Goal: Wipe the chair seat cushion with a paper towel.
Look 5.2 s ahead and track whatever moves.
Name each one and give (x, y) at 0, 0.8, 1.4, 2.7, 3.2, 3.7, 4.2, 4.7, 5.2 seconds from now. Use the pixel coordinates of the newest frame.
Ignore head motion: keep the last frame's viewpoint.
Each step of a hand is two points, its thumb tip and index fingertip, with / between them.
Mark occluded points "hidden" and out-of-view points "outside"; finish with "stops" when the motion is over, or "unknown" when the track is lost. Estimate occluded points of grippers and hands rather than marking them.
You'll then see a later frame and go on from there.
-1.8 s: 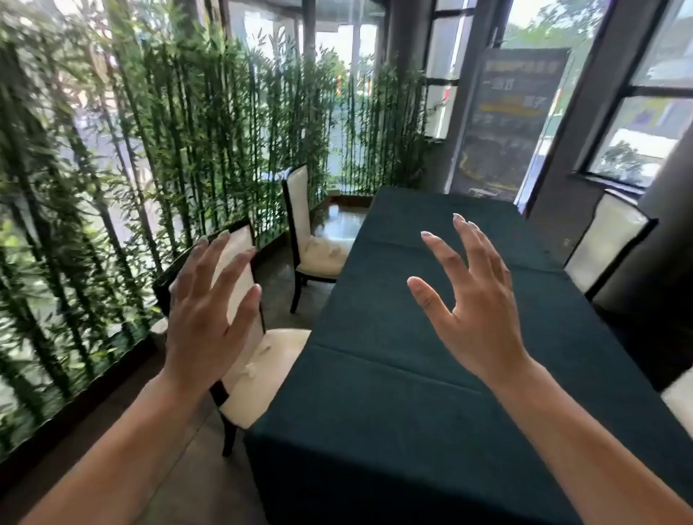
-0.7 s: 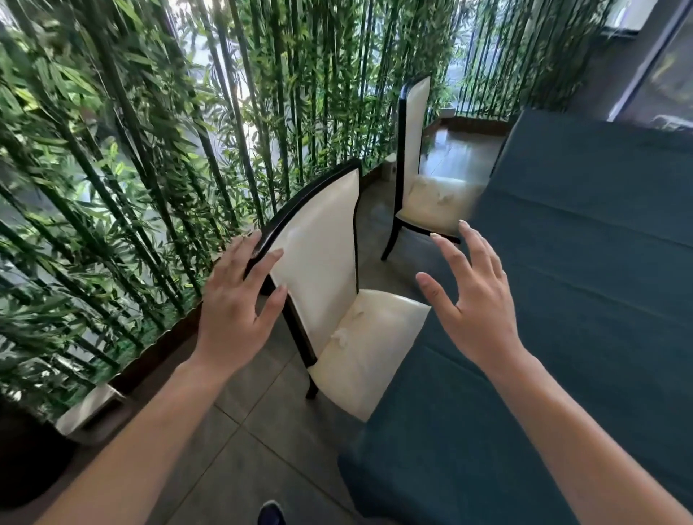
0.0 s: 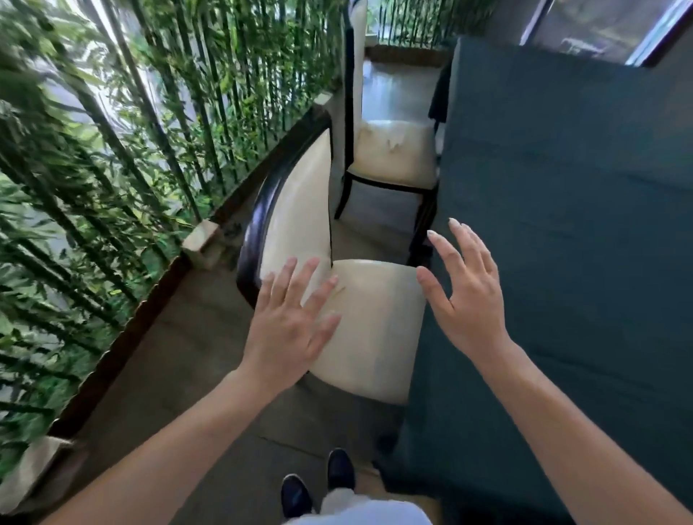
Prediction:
crumpled white paper towel: hidden hidden hidden hidden (336, 315) (336, 314) (348, 287) (359, 237) (312, 192)
small crumpled white paper towel: (339, 288) (339, 288) (339, 288) hidden (343, 284) (348, 296) (359, 284) (385, 248) (373, 217)
left hand: (332, 313)/(327, 278) (352, 272)/(344, 245) (352, 275)/(340, 264) (338, 322)/(329, 308) (335, 318)/(331, 310) (338, 319)/(335, 317) (345, 293)/(348, 290) (354, 248)/(357, 240) (317, 209)/(319, 194)
right hand: (424, 263)/(435, 232) (397, 246)/(410, 225) (373, 255)/(378, 242) (343, 292)/(333, 287) (344, 293)/(342, 293) (350, 296)/(351, 293) (360, 282)/(359, 281) (378, 242)/(378, 232) (366, 209)/(361, 207)

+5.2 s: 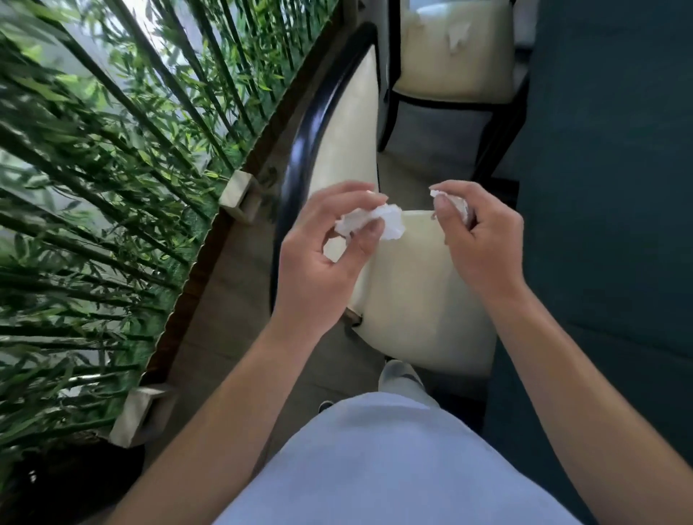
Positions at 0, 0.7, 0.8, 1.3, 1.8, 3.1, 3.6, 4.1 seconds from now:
crumpled white paper towel: (370, 222) (223, 286) (221, 291) (203, 256) (79, 161) outside outside outside
small crumpled white paper towel: (455, 206) (370, 314) (387, 314) (340, 260) (147, 189) outside outside outside
left hand: (374, 222)/(377, 200) (234, 295)/(232, 258) (229, 291)/(242, 259) (222, 256)/(217, 223) (92, 159)/(87, 128) outside outside outside
right hand: (444, 196)/(435, 190) (364, 294)/(361, 262) (377, 289)/(374, 258) (329, 247)/(328, 215) (170, 179)/(177, 138) outside outside outside

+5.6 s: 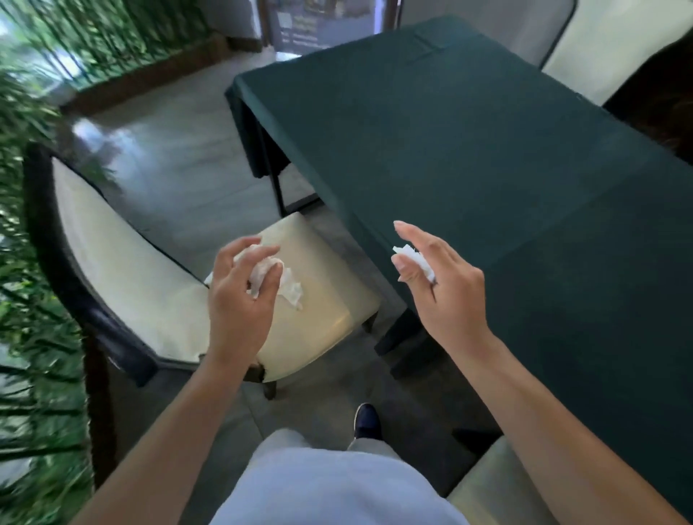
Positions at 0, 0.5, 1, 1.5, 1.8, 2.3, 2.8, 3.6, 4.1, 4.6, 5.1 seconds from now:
crumpled white paper towel: (262, 274) (230, 239) (230, 245) (260, 272) (250, 273) (236, 277) (234, 286) (235, 291) (238, 287) (258, 264) (278, 202)
small crumpled white paper towel: (416, 262) (325, 205) (314, 200) (327, 236) (324, 249) hidden hidden hidden hidden hidden hidden
large crumpled white paper towel: (290, 289) (290, 289) (290, 289) (290, 289) (290, 289) (290, 289) (281, 284) (289, 284) (305, 282) (315, 270) (342, 192)
left hand: (274, 264)/(273, 248) (237, 232)/(234, 219) (236, 240)/(233, 232) (264, 271)/(264, 267) (252, 272)/(255, 269) (234, 279)/(235, 274) (240, 287)/(232, 283) (239, 291)/(237, 292) (243, 285)/(239, 287) (265, 263)/(269, 260) (282, 186)/(282, 192)
right hand: (406, 250)/(405, 224) (316, 198)/(311, 180) (306, 194)/(299, 187) (321, 231)/(320, 224) (318, 244)/(320, 237) (283, 249)/(282, 245) (282, 276)/(281, 270) (292, 277)/(287, 278) (299, 274)/(305, 275) (314, 259)/(308, 258) (337, 172)/(330, 166)

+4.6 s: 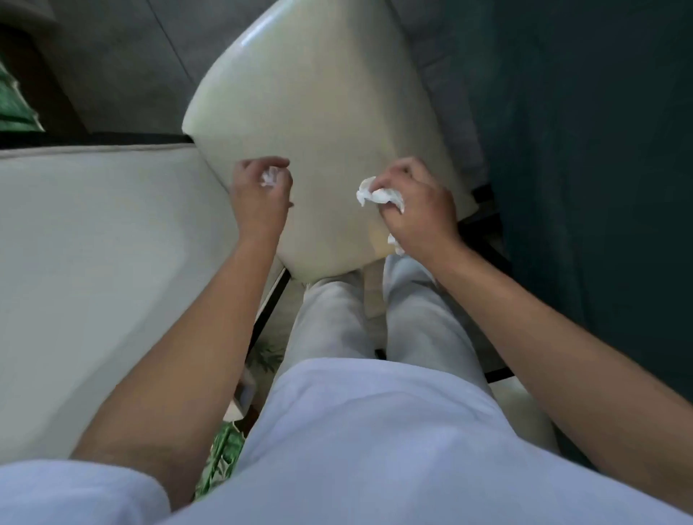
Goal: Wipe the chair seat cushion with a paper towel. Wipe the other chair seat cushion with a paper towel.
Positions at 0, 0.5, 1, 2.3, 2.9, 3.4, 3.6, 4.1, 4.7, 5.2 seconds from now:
crumpled white paper towel: (270, 176) (304, 233) hidden hidden hidden hidden hidden hidden hidden hidden
large crumpled white paper towel: (380, 196) (560, 232) hidden hidden hidden hidden hidden hidden hidden hidden
left hand: (284, 172)/(291, 165) (317, 185)/(318, 169) unknown
right hand: (383, 199)/(372, 192) (640, 252)/(615, 169) unknown

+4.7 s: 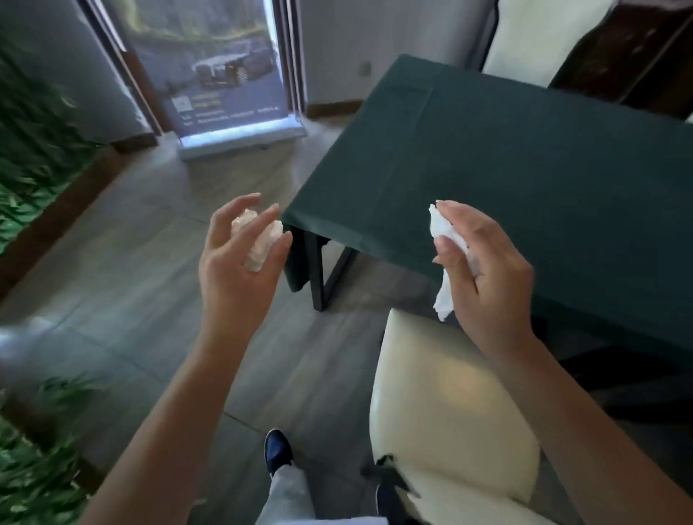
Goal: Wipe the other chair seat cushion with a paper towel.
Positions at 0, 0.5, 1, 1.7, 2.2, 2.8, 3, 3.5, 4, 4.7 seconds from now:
crumpled white paper towel: (259, 239) (158, 138) (192, 57) (256, 24) outside outside outside outside outside outside
large crumpled white paper towel: (447, 249) (297, 155) (304, 66) (314, 25) outside outside outside outside outside outside
left hand: (282, 238)/(273, 213) (178, 137)/(172, 116) (209, 60)/(206, 41) (263, 29)/(267, 18) outside outside outside outside outside outside
right hand: (449, 237)/(442, 208) (298, 144)/(296, 119) (306, 56)/(305, 35) (317, 18)/(326, 1) outside outside outside outside outside outside

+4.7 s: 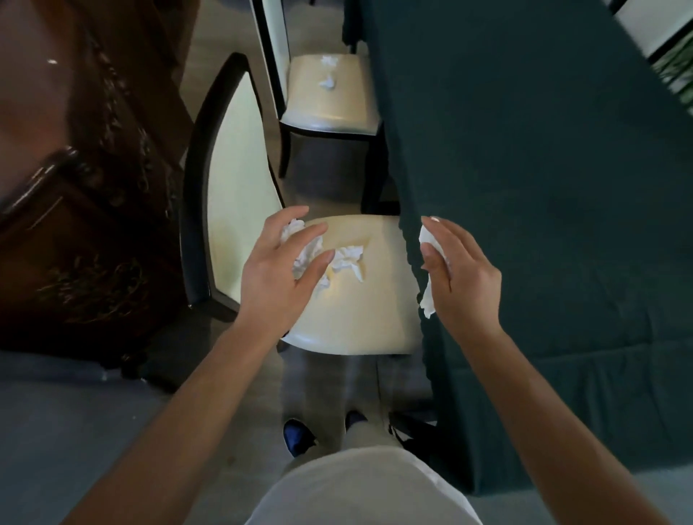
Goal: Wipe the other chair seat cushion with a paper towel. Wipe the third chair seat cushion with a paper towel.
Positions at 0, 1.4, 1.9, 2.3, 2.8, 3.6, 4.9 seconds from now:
crumpled white paper towel: (303, 247) (321, 272) (318, 277) (320, 281) (319, 255) (314, 184) (102, 105)
large crumpled white paper towel: (429, 265) (349, 273) (348, 277) (348, 280) (349, 260) (359, 202) (336, 171)
crumpled white paper towel: (348, 260) (348, 260) (336, 259) (336, 256) (346, 241) (357, 166) (332, 66)
left hand: (330, 248)/(322, 229) (324, 269)/(315, 265) (324, 278)/(317, 267) (326, 279)/(318, 279) (322, 254)/(322, 248) (322, 182)/(314, 171) (127, 97)/(86, 40)
right hand: (436, 242)/(432, 221) (346, 247)/(343, 236) (338, 266)/(340, 248) (339, 261)/(341, 253) (352, 243)/(343, 236) (357, 172)/(361, 162) (344, 97)/(344, 46)

